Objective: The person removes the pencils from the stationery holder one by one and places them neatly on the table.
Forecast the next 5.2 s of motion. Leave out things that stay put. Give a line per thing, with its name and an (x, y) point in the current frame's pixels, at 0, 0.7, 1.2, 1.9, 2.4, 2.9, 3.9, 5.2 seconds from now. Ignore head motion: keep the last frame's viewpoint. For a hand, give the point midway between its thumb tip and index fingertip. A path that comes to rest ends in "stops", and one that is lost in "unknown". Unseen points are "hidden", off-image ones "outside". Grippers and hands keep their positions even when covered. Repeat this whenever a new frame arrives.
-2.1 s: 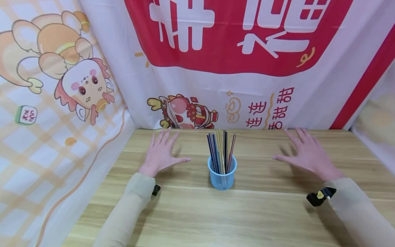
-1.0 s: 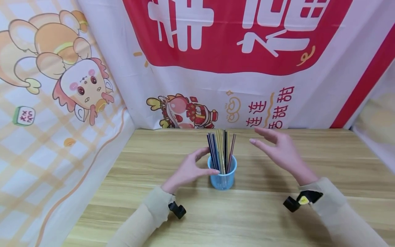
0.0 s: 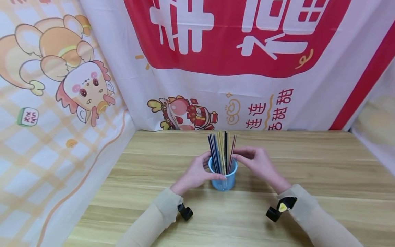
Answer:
red striped pencil: (231, 156) (233, 155) (241, 147) (256, 130) (248, 149) (246, 159) (245, 163) (245, 164)
right hand: (229, 153) (231, 150) (243, 137) (254, 122) (244, 138) (242, 149) (240, 153) (240, 133)

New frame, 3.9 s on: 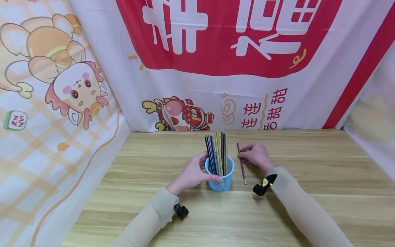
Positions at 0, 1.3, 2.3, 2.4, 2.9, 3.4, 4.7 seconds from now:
right hand: (236, 153) (236, 133) (232, 135) (231, 136) (226, 144) (223, 149) (223, 149)

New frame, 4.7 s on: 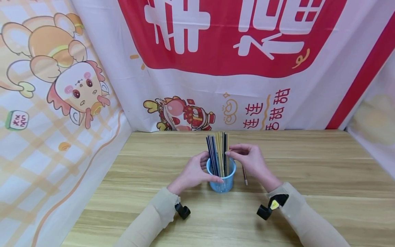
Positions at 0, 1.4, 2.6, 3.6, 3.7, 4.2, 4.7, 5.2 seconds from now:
yellow pencil: (228, 156) (242, 144) (256, 139) (249, 161) (249, 162) (248, 166) stops
right hand: (225, 149) (245, 127) (255, 124) (245, 150) stops

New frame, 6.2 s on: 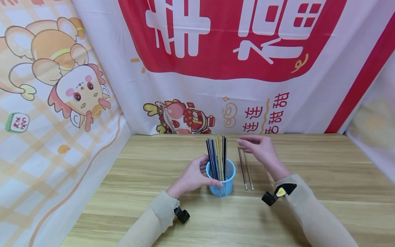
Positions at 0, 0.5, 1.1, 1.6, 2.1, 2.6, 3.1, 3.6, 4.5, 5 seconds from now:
black pencil: (225, 159) (225, 159) (225, 159) (225, 159) (224, 159) (226, 157) (228, 155) (231, 152) (253, 134) (261, 136)
right hand: (236, 138) (230, 141) (223, 149) (222, 151) (222, 150) (224, 149) (226, 145) (231, 141) (256, 125) (263, 125)

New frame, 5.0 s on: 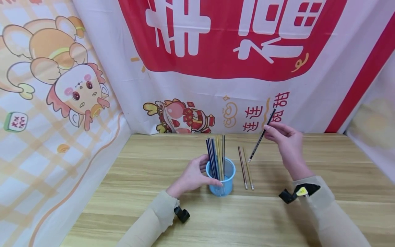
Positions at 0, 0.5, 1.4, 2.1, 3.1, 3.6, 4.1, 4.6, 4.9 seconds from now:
black pencil: (262, 136) (262, 144) (257, 162) (256, 167) stops
right hand: (263, 125) (262, 131) (252, 148) (250, 154) (249, 155) (249, 155) (251, 147) (249, 139) (244, 139)

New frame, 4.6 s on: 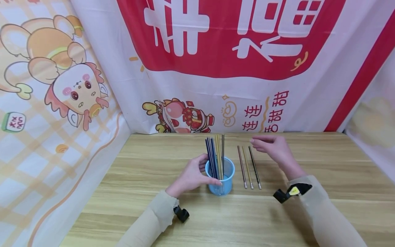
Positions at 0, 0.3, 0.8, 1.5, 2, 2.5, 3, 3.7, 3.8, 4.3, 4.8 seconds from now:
black striped pencil: (223, 158) (223, 158) (223, 158) (223, 158) (223, 157) (223, 157) (224, 157) (226, 153) (226, 153) (230, 149) (240, 140)
right hand: (249, 138) (243, 138) (233, 142) (224, 148) (220, 150) (220, 149) (220, 148) (223, 144) (224, 143) (229, 138) (242, 128)

